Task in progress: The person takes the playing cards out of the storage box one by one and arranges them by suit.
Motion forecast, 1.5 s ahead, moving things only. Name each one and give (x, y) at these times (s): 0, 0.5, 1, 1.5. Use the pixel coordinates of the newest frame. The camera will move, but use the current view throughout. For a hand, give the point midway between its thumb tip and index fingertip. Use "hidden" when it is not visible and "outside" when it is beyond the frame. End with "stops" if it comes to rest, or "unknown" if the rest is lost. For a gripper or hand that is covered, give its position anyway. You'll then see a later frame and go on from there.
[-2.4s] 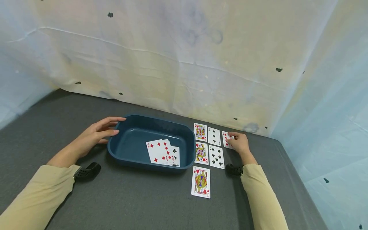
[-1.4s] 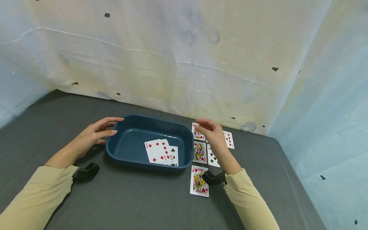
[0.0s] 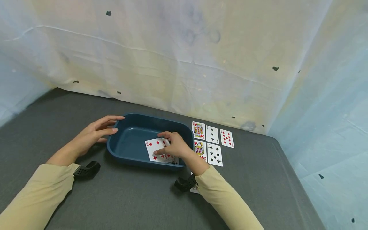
right hand: (153, 145) (154, 150) (154, 144) (154, 137)

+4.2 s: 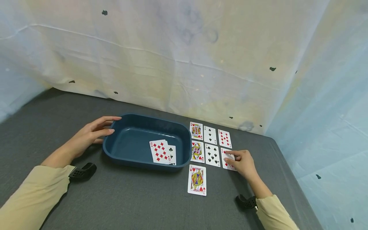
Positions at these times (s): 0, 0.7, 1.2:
right hand: (223, 156) (206, 138) (180, 131)

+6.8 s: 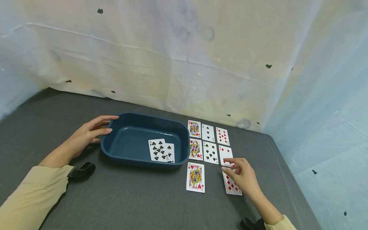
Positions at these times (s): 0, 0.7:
right hand: (221, 165) (183, 139)

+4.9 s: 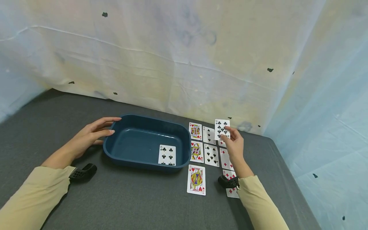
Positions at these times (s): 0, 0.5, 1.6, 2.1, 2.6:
nine of clubs card: (223, 130) (235, 134) (237, 142) stops
right hand: (221, 131) (235, 136) (237, 145) (229, 133) unknown

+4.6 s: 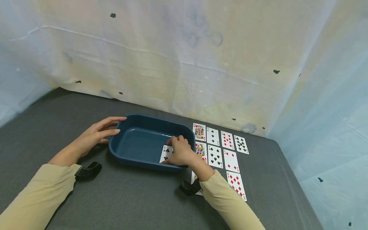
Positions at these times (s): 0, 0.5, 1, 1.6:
six of clubs card: (168, 155) (163, 152) (166, 145) hidden
right hand: (162, 153) (159, 153) (162, 140) unknown

